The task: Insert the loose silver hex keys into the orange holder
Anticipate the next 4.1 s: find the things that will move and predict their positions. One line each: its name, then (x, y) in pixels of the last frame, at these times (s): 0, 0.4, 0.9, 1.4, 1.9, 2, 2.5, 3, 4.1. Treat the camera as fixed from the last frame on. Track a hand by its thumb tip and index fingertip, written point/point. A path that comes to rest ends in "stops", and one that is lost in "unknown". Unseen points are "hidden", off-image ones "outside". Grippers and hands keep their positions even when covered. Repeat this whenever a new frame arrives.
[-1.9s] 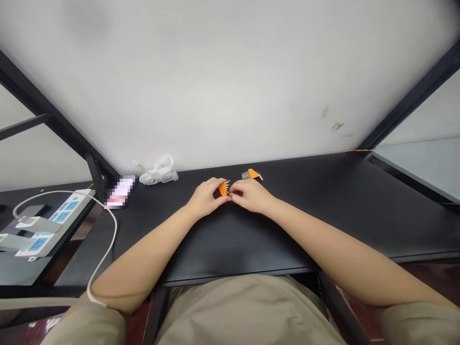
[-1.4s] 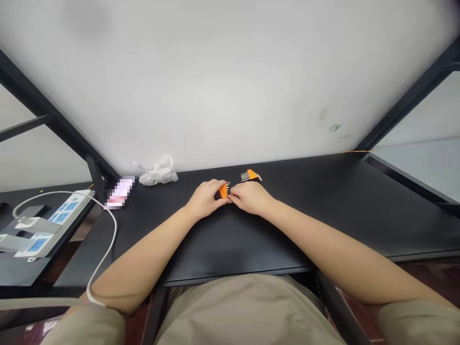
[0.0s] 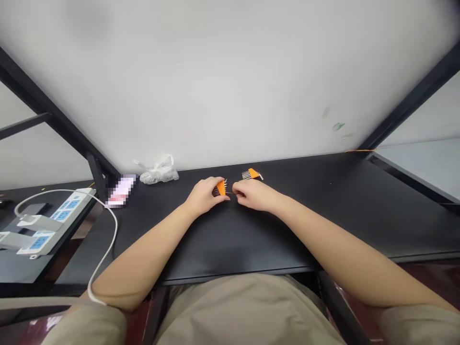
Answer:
orange hex key holder: (221, 188) (221, 188) (220, 188) (219, 185) (216, 185) (214, 185) (210, 182) (206, 178) (206, 178)
orange hex key holder: (253, 173) (253, 173) (253, 173) (253, 173) (253, 175) (252, 174) (230, 187) (222, 191) (216, 186)
left hand: (229, 199)/(225, 180) (230, 200)/(225, 181) (229, 199)/(225, 181) (229, 197)/(222, 176) (224, 194)/(220, 178) (221, 193)/(218, 178) (227, 198)/(228, 182) (225, 196)/(225, 180) (220, 193)/(221, 175)
right hand: (241, 197)/(242, 199) (241, 196)/(240, 198) (240, 193)/(238, 196) (231, 192)/(228, 195) (253, 178)/(249, 175) (258, 177)/(256, 172) (238, 193)/(234, 189) (235, 195)/(233, 192) (230, 193)/(226, 187)

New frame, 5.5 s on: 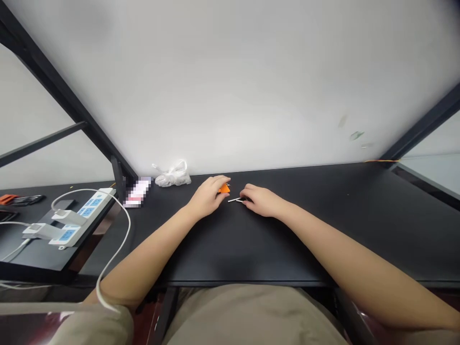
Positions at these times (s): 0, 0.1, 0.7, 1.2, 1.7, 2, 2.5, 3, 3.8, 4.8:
orange hex key holder: (224, 189) (231, 189) (235, 193) (236, 197) (223, 192) (217, 186) (230, 195) (233, 196) (236, 197) (230, 195)
large silver hex key: (236, 199) (237, 201) (244, 205) stops
left hand: (226, 193)/(231, 180) (230, 194)/(236, 180) (235, 199)/(242, 184) (237, 205)/(242, 189) (224, 199)/(228, 178) (218, 194)/(221, 175) (231, 205)/(234, 183) (235, 205)/(235, 183) (237, 207)/(237, 184) (232, 204)/(232, 184)
right hand: (245, 202)/(243, 201) (244, 205)/(243, 202) (249, 207)/(250, 203) (244, 199)/(244, 199) (258, 194)/(253, 194) (252, 203)/(250, 201) (242, 198)/(239, 196) (243, 198)/(239, 196) (245, 194)/(238, 192) (250, 188)/(255, 195)

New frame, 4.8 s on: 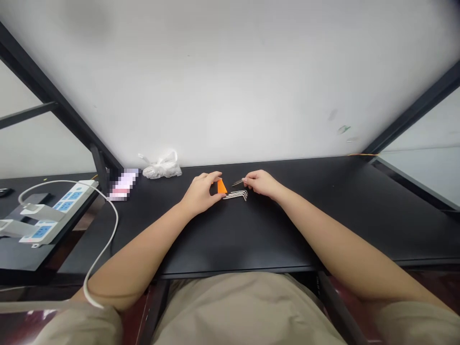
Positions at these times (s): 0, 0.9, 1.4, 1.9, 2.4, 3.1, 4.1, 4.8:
large silver hex key: (236, 196) (236, 196) (232, 197) (234, 196) (235, 194) (235, 194) (225, 197) (225, 196)
right hand: (242, 180)/(246, 187) (249, 188)/(242, 187) (242, 197)/(239, 195) (246, 196)/(241, 196) (244, 191)/(238, 193) (245, 190)/(239, 194) (242, 196)/(242, 197) (244, 191)/(240, 195)

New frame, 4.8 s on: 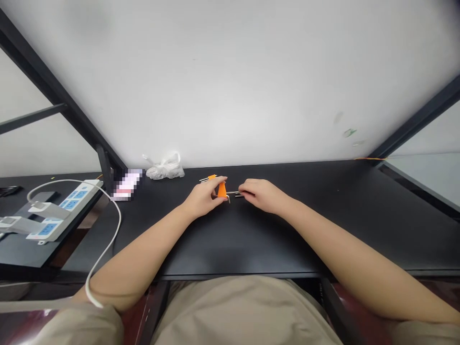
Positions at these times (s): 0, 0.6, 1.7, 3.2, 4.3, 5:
large silver hex key: (227, 198) (229, 199) (230, 200) (236, 204) stops
left hand: (225, 200)/(227, 179) (228, 200)/(228, 180) (229, 204)/(230, 183) (233, 204)/(233, 191) stops
right hand: (246, 194)/(242, 197) (240, 196)/(235, 199) (244, 195)/(242, 197) (235, 194)/(234, 198) (251, 201)/(251, 202) (244, 195)/(237, 198)

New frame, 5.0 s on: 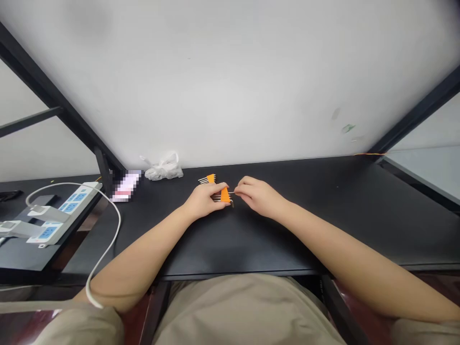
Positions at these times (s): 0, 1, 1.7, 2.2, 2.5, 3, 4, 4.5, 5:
left hand: (228, 205)/(230, 191) (228, 208)/(229, 191) (228, 208)/(230, 191) (228, 209)/(232, 192) (229, 209)/(232, 193) (233, 210)/(233, 200) (230, 210)/(235, 190) (229, 207)/(233, 187) (228, 205)/(233, 185)
right hand: (241, 195)/(235, 198) (249, 192)/(245, 191) (250, 202)/(249, 203) (243, 198)/(242, 200) (243, 195)/(242, 198) (240, 196)/(236, 199) (248, 189)/(244, 188) (250, 192)/(244, 190) (251, 193)/(248, 194)

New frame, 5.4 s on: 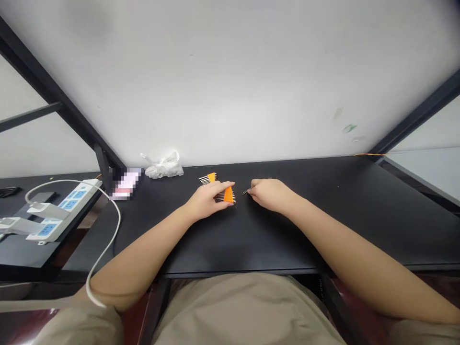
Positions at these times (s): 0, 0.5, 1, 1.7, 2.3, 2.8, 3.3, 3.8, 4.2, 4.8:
orange hex key holder: (229, 195) (228, 194) (229, 197) (232, 200) (228, 196) (229, 196) (229, 196) (231, 200) (230, 197) (241, 189)
large silver hex key: (234, 202) (234, 202) (235, 204) (238, 207) (234, 204) (234, 204) (235, 204) (236, 207) (236, 204) (247, 197)
small silver hex key: hidden hidden hidden hidden (247, 191) (239, 192) (236, 190) hidden hidden hidden
left hand: (230, 205)/(234, 185) (231, 205)/(235, 184) (231, 207)/(235, 185) (234, 210)/(238, 191) (231, 206)/(234, 187) (231, 207)/(234, 187) (232, 206)/(234, 187) (234, 210)/(238, 193) (232, 206)/(236, 190) (224, 196)/(224, 184)
right hand: (254, 194)/(253, 197) (259, 197)/(260, 199) (244, 195)/(244, 198) (240, 198)/(237, 193) (255, 189)/(248, 188) (248, 199)/(246, 199) (244, 195)/(244, 198) (243, 197)/(232, 198) (239, 197)/(234, 194) (240, 190)/(240, 190)

